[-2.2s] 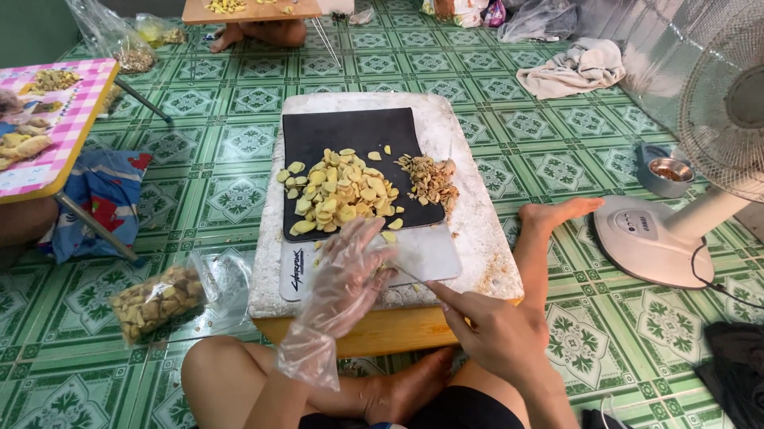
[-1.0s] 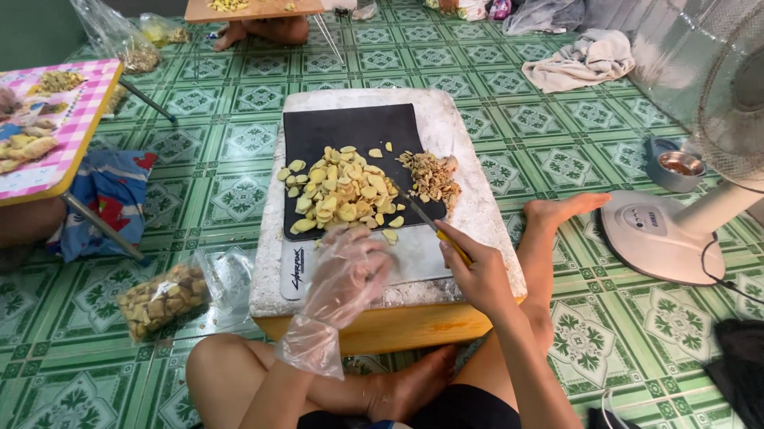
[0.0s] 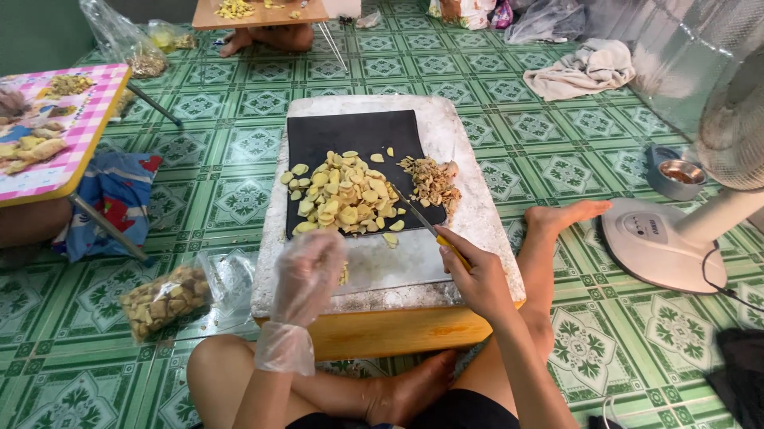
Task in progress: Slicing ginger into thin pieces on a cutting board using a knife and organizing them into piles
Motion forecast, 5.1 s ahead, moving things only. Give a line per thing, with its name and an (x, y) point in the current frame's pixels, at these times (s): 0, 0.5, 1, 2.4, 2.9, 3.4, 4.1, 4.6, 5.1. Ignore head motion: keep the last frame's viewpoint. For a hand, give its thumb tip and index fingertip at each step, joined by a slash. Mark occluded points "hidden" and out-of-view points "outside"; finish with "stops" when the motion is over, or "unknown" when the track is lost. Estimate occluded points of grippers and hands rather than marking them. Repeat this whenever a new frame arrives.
yellow-handled knife: (434, 232) (432, 235) (427, 240) (360, 282) (356, 280) (371, 278) stops
left hand: (343, 248)/(344, 250) (350, 264)/(341, 268) (342, 236)/(343, 245) (336, 235)/(341, 254) (340, 238)/(337, 258) (341, 239)/(341, 252) (338, 238)/(343, 256) stops
right hand: (446, 251)/(436, 230) (444, 252)/(433, 232) (440, 257)/(431, 240) (382, 312)/(366, 276) (387, 311)/(364, 275) (402, 308)/(380, 275) stops

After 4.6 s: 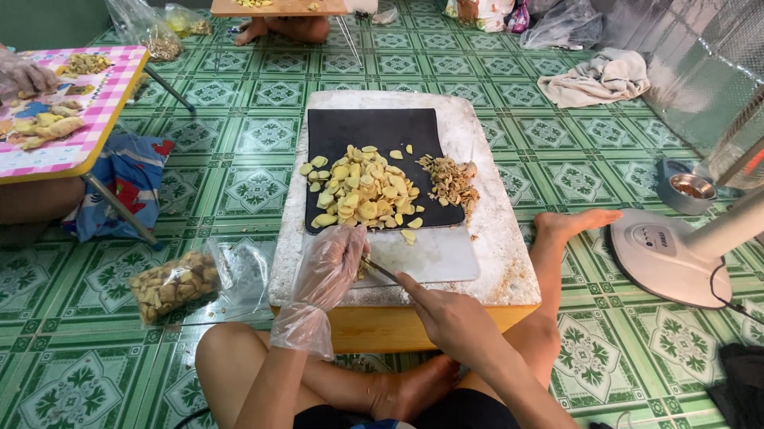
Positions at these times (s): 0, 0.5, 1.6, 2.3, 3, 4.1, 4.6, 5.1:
yellow-handled knife: (392, 276) (390, 278) (390, 279) (376, 273) (414, 270) (454, 239) stops
small heap of chopped ginger: (362, 265) (361, 265) (360, 267) hidden hidden (340, 262) stops
left hand: (364, 234)/(364, 255) (364, 234)/(363, 255) (363, 234)/(364, 255) (365, 233)/(364, 255) (382, 267)/(393, 262) (339, 228)/(351, 231) (370, 243)/(364, 245) (400, 224)/(380, 180)
right hand: (417, 303)/(399, 272) (417, 305)/(400, 275) (416, 305)/(398, 273) (405, 296)/(386, 263) (436, 286)/(420, 267) (468, 257)/(459, 243) (469, 256)/(460, 243) (476, 254)/(463, 239)

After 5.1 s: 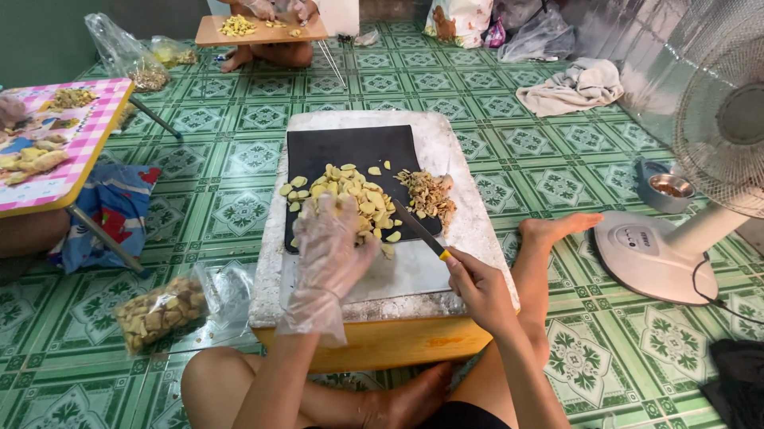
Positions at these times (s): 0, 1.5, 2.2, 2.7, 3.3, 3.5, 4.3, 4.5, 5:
yellow-handled knife: (437, 247) (441, 245) (441, 244) (463, 233) (463, 216) (468, 148) (416, 113) (419, 112) (434, 106)
large pile of ginger slices: (346, 200) (346, 200) (346, 200) (346, 200) (346, 200) (346, 200) (332, 199) (331, 197) (339, 183)
left hand: (378, 238)/(357, 197) (412, 283)/(407, 262) (317, 239)/(312, 216) (307, 253)/(299, 254) (289, 205)/(290, 208) (265, 156)/(264, 160) (291, 141)/(279, 147) (289, 143)/(283, 145) (295, 131)/(286, 134)
right hand: (455, 264)/(442, 250) (459, 260)/(447, 247) (456, 261)/(443, 256) (471, 242)/(458, 260) (472, 222)/(463, 240) (463, 160)/(459, 182) (402, 144)/(414, 133) (403, 143)/(416, 133) (413, 134)/(431, 127)

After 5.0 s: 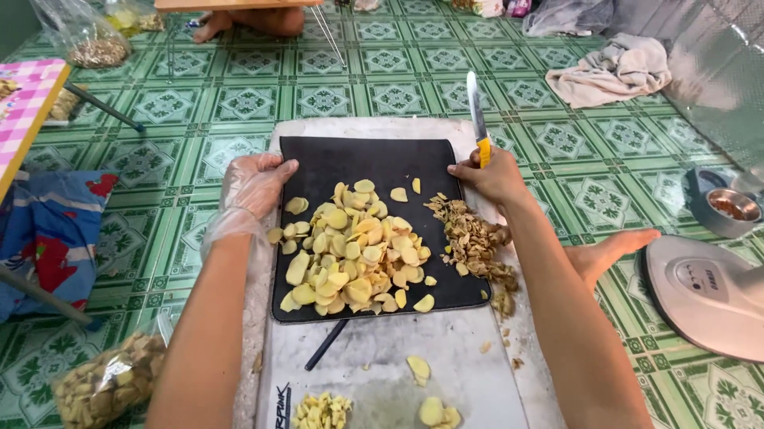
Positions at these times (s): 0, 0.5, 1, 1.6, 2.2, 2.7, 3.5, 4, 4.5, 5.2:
yellow-handled knife: (482, 136) (482, 142) (477, 141) (480, 141) (479, 142) (482, 143) (466, 152) (490, 174) (499, 402) (476, 394)
black mat: (376, 220) (376, 218) (373, 217) (375, 216) (381, 217) (382, 222) (367, 225) (343, 288) stops
large pile of ginger slices: (353, 250) (352, 247) (352, 247) (359, 244) (363, 247) (321, 308) stops
left hand: (294, 169)/(283, 171) (268, 234)/(283, 206) (272, 225)/(279, 215) (332, 199)/(319, 182) (333, 198)/(340, 178) (426, 193)/(427, 194) (458, 368)/(479, 339) outside outside/(401, 427) (378, 416)/(382, 369)
right hand: (452, 171)/(477, 164) (453, 171)/(474, 170) (451, 169)/(470, 169) (451, 167)/(469, 170) (449, 167)/(465, 172) (453, 169)/(468, 173) (451, 164)/(450, 176) (484, 178)/(467, 186) (492, 392)/(508, 380) (481, 410)/(489, 387)

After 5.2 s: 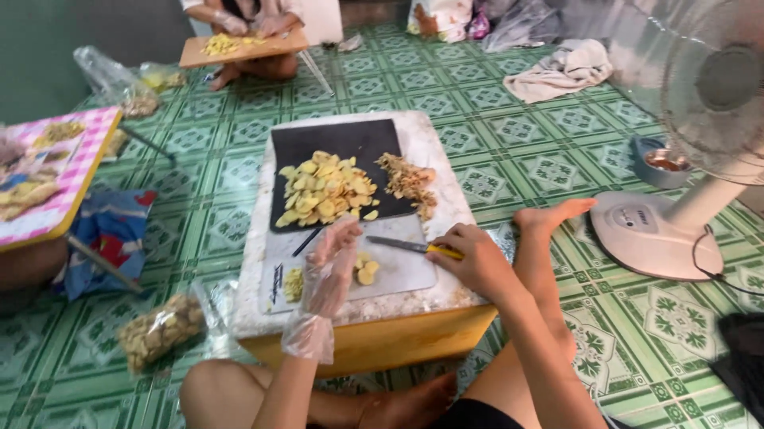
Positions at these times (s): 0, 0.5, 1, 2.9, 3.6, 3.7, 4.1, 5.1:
yellow-handled knife: (425, 248) (424, 251) (426, 268) stops
small stack of ginger slices: (365, 268) (365, 268) (365, 268) (365, 268) (365, 268) (365, 268) (365, 268) (364, 287)
left hand: (358, 244)/(359, 220) (344, 258)/(359, 235) (352, 266)/(362, 259) (372, 250)/(382, 240) (336, 283)/(347, 275) (337, 283)/(346, 272) (334, 282)/(342, 273) (369, 294)/(362, 265)
right hand: (431, 260)/(436, 247) (432, 264)/(437, 246) (568, 218)/(586, 208) (588, 426)/(576, 425) (513, 327)/(531, 322) (511, 332)/(528, 337) (500, 335)/(512, 334) (512, 336)/(510, 352)

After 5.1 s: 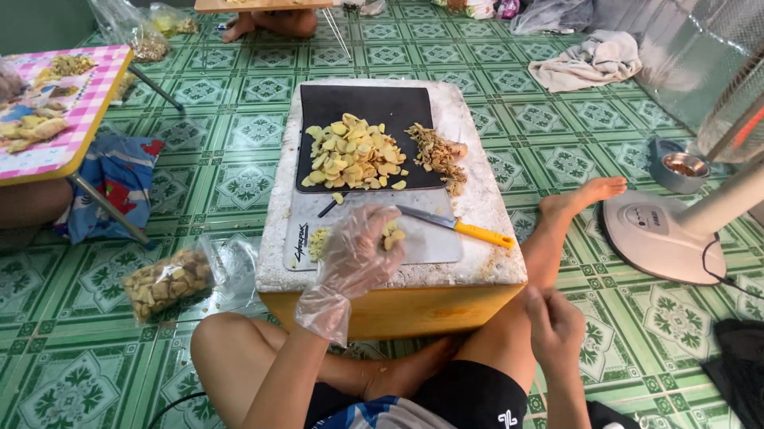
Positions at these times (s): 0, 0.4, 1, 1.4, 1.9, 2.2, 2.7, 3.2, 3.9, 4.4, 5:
yellow-handled knife: (454, 225) (457, 221) (458, 214) (453, 223) (450, 223) (450, 223) (450, 223) (450, 223) (461, 221) (455, 250) (438, 258)
small stack of ginger slices: (392, 236) (397, 234) (402, 229) (398, 231) (398, 229) (398, 229) (398, 229) (398, 229) (402, 226) stops
left hand: (402, 238)/(397, 210) (401, 239)/(398, 225) (396, 233)/(403, 217) (402, 238)/(402, 215) (389, 233)/(389, 213) (393, 233)/(390, 214) (393, 222)/(391, 207) (392, 231)/(395, 215) (406, 238)/(401, 230) (390, 245)/(392, 225) (396, 235)/(397, 228)
right hand: (533, 295)/(528, 310) (459, 231)/(469, 218) (462, 225)/(470, 215) (456, 230)/(463, 218) outside unknown

